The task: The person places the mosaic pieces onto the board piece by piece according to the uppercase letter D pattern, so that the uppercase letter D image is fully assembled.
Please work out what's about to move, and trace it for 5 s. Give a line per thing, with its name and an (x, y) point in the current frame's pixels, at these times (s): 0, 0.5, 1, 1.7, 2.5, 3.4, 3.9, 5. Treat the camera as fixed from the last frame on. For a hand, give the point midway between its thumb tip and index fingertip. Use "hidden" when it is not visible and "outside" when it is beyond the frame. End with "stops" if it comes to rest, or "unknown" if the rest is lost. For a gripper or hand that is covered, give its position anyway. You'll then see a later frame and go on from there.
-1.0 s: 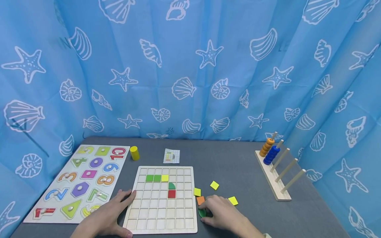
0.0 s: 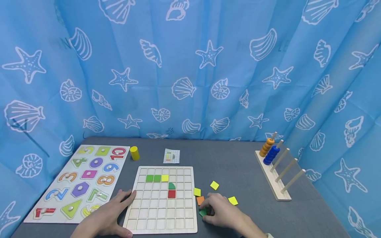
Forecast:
green quarter-circle tile: (203, 213) (205, 216) (203, 217) (200, 214) (180, 207) (171, 203) stops
right hand: (204, 217) (207, 219) (204, 223) (200, 219) (181, 210) (173, 207) (174, 206) (197, 207)

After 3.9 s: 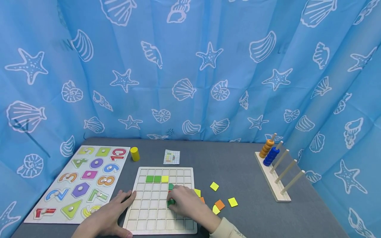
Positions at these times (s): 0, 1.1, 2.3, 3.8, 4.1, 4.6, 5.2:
yellow quarter-circle tile: (216, 210) hidden (217, 210) (208, 216) (208, 215) (205, 210) (192, 209)
right hand: (174, 206) (197, 207) (218, 216) (208, 221) (208, 219) (204, 215) (191, 213)

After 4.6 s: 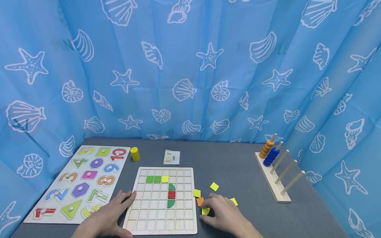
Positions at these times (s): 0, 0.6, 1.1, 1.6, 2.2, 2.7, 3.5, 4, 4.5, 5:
yellow quarter-circle tile: (205, 211) (192, 209) (175, 211) (162, 214) stops
right hand: (204, 215) (191, 213) (174, 215) (162, 219) (162, 218) (163, 215) (168, 209) (189, 204) (200, 204) (201, 207)

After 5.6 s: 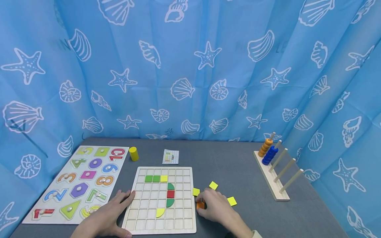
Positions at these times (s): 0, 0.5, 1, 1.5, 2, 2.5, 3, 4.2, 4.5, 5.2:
orange square tile: (201, 205) (192, 204) (175, 204) (155, 210) (151, 212) stops
right hand: (200, 207) (192, 206) (175, 206) (156, 212) (151, 216) (155, 215) (155, 215) (196, 200) (208, 203) (221, 208)

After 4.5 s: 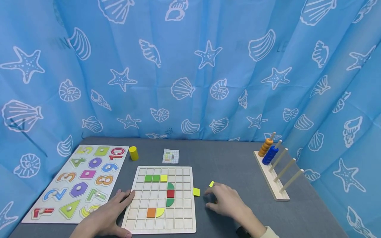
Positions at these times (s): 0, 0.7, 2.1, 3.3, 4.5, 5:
orange square tile: hidden (219, 206) (188, 203) (139, 211) (141, 213) (142, 213)
right hand: (208, 202) (221, 208) (187, 205) (139, 216) (144, 214) (153, 205)

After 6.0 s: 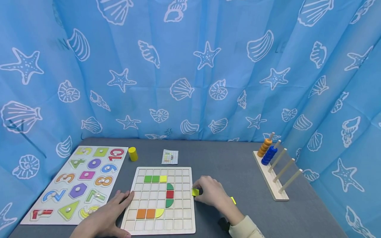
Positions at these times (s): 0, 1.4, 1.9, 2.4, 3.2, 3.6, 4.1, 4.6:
yellow square tile: (195, 192) (195, 192) (189, 193) (178, 194) (145, 202) (142, 205) stops
right hand: (197, 194) (196, 194) (191, 195) (179, 196) (146, 205) stops

